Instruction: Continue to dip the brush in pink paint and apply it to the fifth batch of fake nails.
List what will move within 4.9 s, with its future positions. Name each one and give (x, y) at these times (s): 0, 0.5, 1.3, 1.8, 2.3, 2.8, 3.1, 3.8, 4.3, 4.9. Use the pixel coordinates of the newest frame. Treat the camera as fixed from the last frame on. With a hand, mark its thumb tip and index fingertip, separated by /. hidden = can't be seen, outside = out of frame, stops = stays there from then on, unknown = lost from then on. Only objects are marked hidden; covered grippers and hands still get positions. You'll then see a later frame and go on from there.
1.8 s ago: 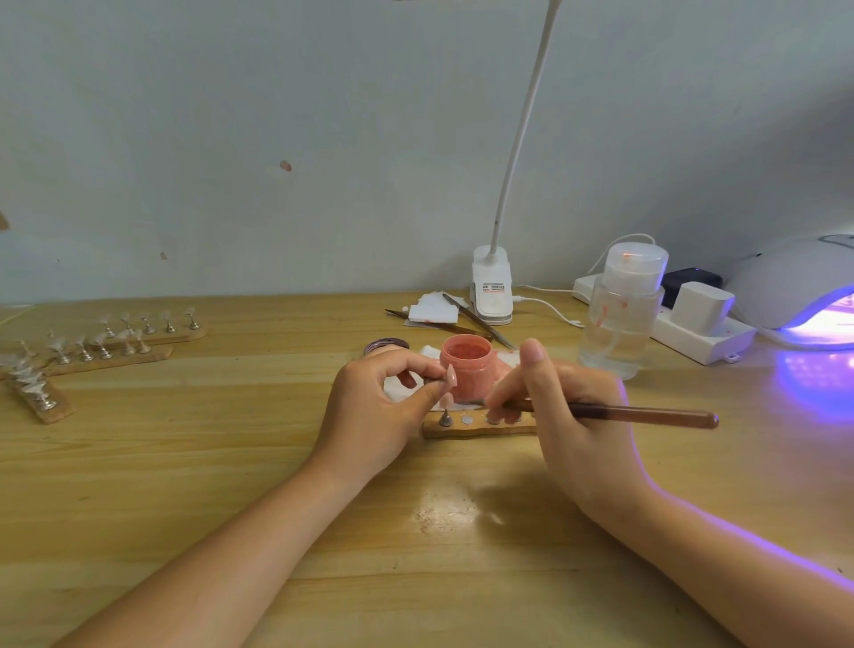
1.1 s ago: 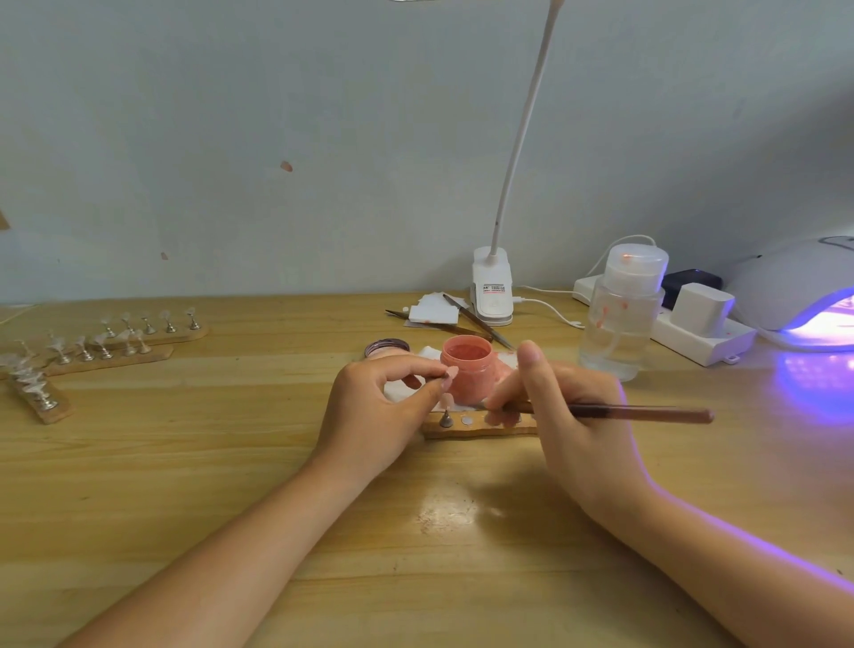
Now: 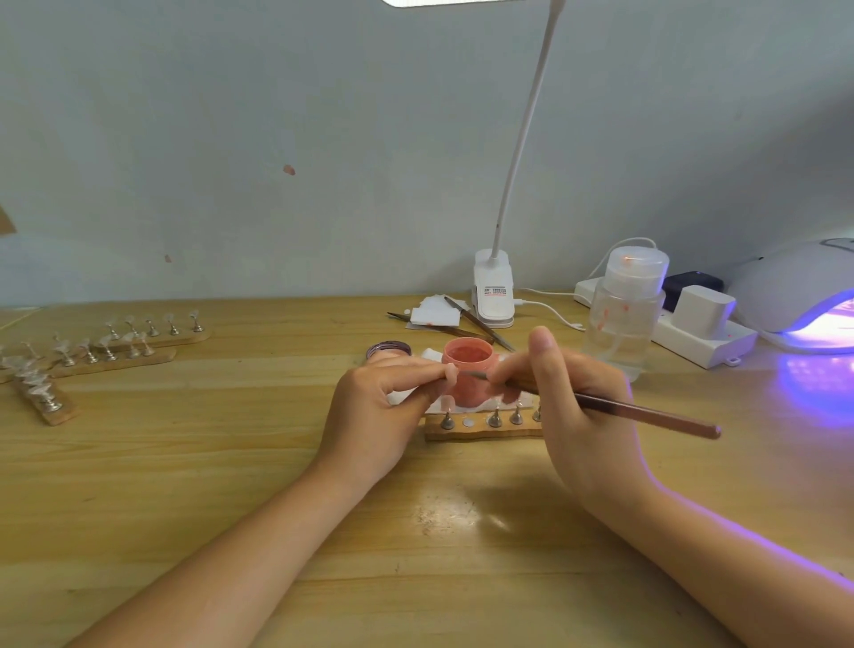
brown-handled nail brush: (594, 404) (600, 396) (587, 400) (577, 404) (570, 404) (576, 394) (582, 397) (535, 403) (543, 403) (539, 411)
fake nail on small metal stand: (450, 374) (450, 373) (449, 368) (453, 373) (451, 371) (452, 376) (452, 378) (461, 383) (473, 376) (473, 398)
left hand: (450, 377)/(459, 353) (457, 379)/(460, 354) (449, 375)/(465, 360) (450, 377)/(467, 362) (451, 378)/(462, 353) (450, 381)/(458, 355) (454, 381)/(461, 357) (460, 393)/(476, 362) (492, 412)/(486, 376) (480, 430)/(466, 403)
right hand: (532, 335)/(487, 386) (539, 332)/(489, 387) (517, 332)/(483, 391) (506, 331)/(480, 395) (508, 336)/(480, 388) (519, 334)/(479, 377) (519, 330)/(483, 391) (454, 401)/(474, 366) (464, 386)/(487, 362) (465, 406)/(480, 388)

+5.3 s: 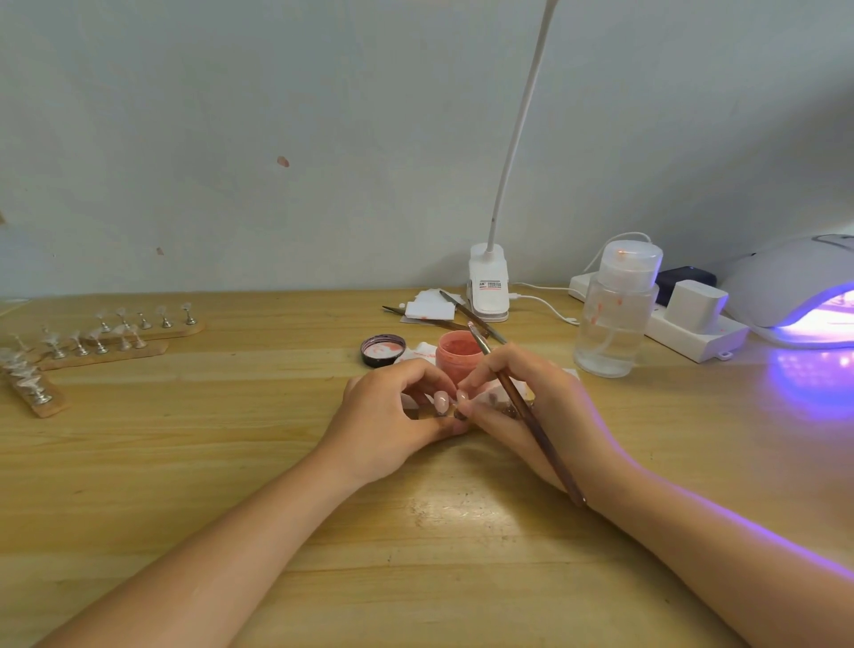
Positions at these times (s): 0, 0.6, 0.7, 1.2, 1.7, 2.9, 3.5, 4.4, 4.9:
brown-handled nail brush: (524, 412) (539, 410) (540, 415) (546, 407) (535, 409) (523, 285) (575, 280) (562, 424) (569, 429)
fake nail on small metal stand: (490, 404) (490, 404) (490, 402) (487, 379) (468, 381) (441, 360) stops
left hand: (472, 424)/(461, 398) (470, 427)/(459, 397) (471, 425)/(460, 391) (487, 402)/(486, 378) (470, 390)/(481, 385) (437, 371)/(447, 362) (435, 374)/(448, 363) (435, 375)/(444, 350) (435, 375)/(445, 352)
right hand: (455, 409)/(469, 391) (478, 411)/(492, 391) (478, 413)/(490, 392) (471, 394)/(486, 371) (464, 397)/(473, 370) (473, 267)/(502, 305) (529, 249)/(539, 291) (514, 352)/(469, 394) (513, 354)/(470, 401)

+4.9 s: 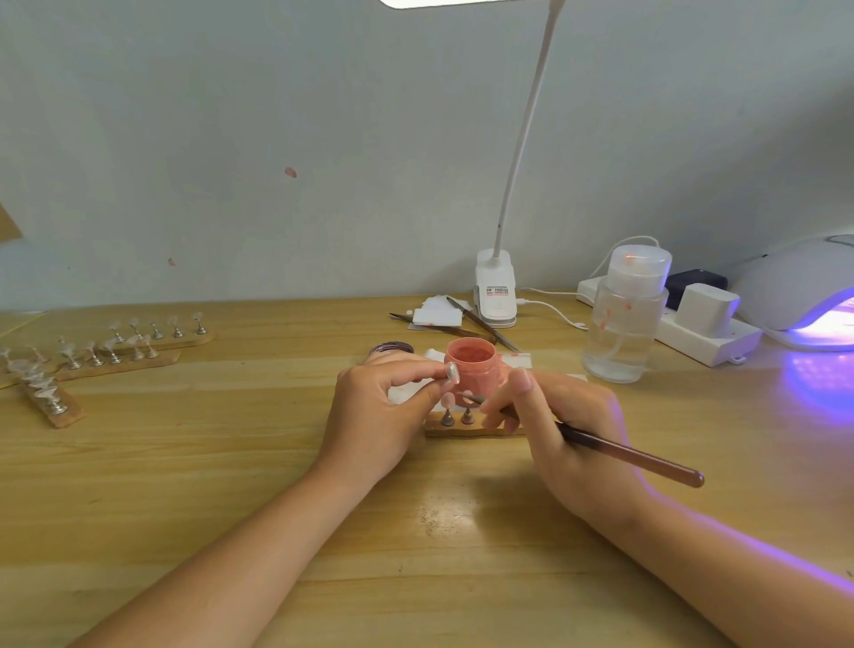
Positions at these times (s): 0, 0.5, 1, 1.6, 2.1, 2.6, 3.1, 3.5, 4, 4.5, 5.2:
brown-handled nail brush: (580, 437) (582, 435) (580, 432) (588, 437) (580, 442) (577, 440) (576, 440) (563, 439) (565, 438) (572, 436) (583, 434)
left hand: (444, 382)/(454, 360) (447, 382)/(458, 364) (451, 381)/(459, 363) (452, 382)/(466, 376) (452, 379)/(463, 361) (458, 383)/(467, 368) (457, 384)/(469, 369) (455, 385)/(465, 365) (452, 382)/(462, 361) (454, 382)/(466, 358) (452, 382)/(460, 369)

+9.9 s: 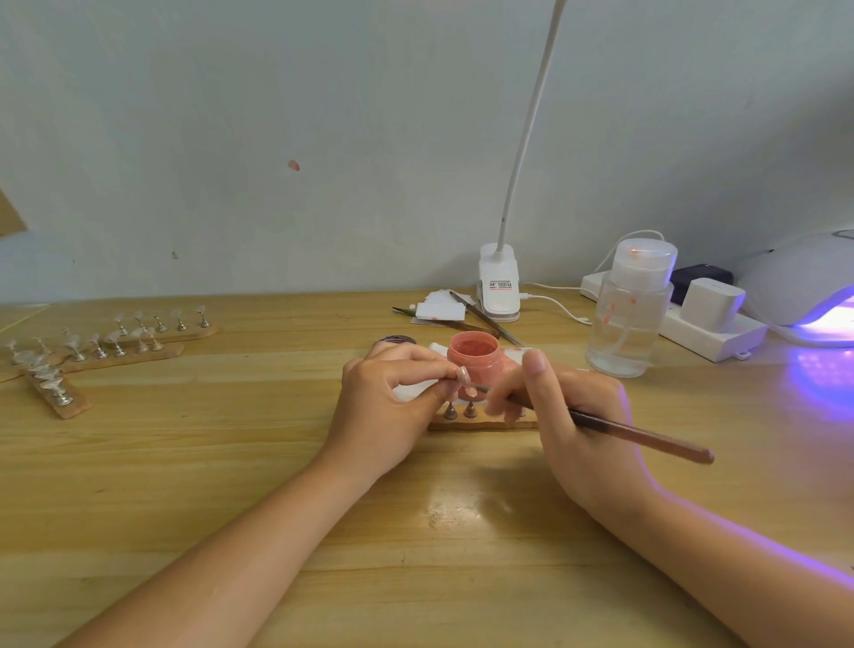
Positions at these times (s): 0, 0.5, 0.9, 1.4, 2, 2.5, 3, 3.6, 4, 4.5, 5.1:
right hand: (534, 352)/(487, 402) (538, 349)/(486, 398) (540, 340)/(497, 404) (529, 346)/(491, 406) (530, 344)/(491, 409) (522, 347)/(487, 409) (516, 347)/(483, 403) (531, 353)/(489, 407) (520, 354)/(484, 399) (531, 355)/(489, 409) (521, 352)/(481, 397)

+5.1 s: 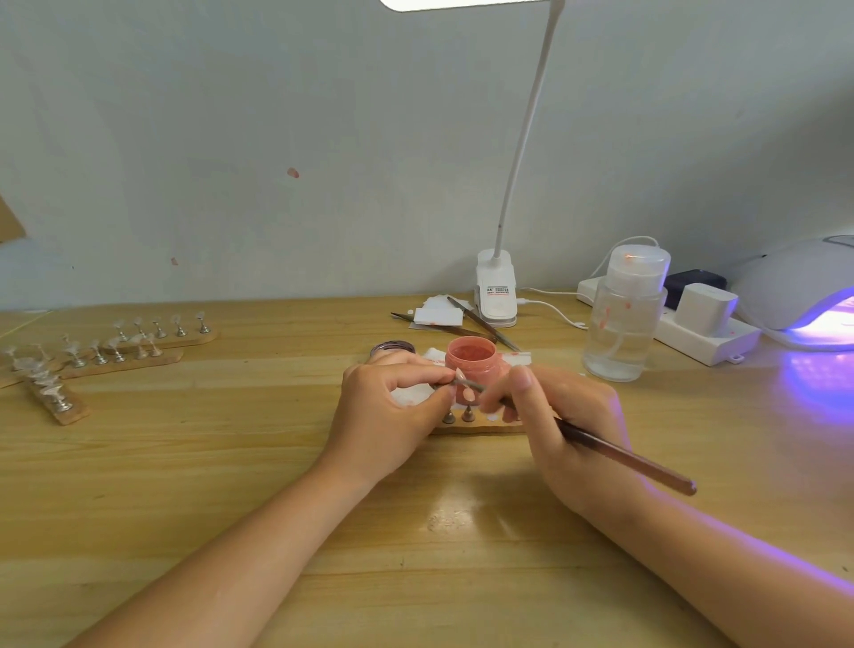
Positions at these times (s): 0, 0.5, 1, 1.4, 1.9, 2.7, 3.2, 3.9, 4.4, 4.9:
brown-handled nail brush: (572, 432) (589, 425) (579, 420) (593, 421) (597, 417) (559, 404) (545, 420) (556, 422) (584, 412) (576, 424)
fake nail on small metal stand: (460, 378) (460, 378) (460, 379) (460, 380) (459, 378) (462, 379) (478, 381) (494, 407) stops
left hand: (448, 389)/(461, 376) (451, 387)/(468, 383) (457, 384)/(469, 376) (458, 385)/(469, 381) (457, 384)/(469, 379) (466, 386)/(476, 373) (486, 399)/(487, 382) (481, 431)/(453, 392) (472, 431)/(449, 393) (473, 429)/(452, 393)
right hand: (517, 356)/(479, 402) (527, 356)/(489, 412) (521, 359)/(484, 408) (526, 351)/(488, 408) (527, 346)/(489, 410) (461, 387)/(484, 353) (464, 393)/(477, 363) (484, 406)/(490, 381) (502, 406)/(510, 371) (502, 411)/(506, 387)

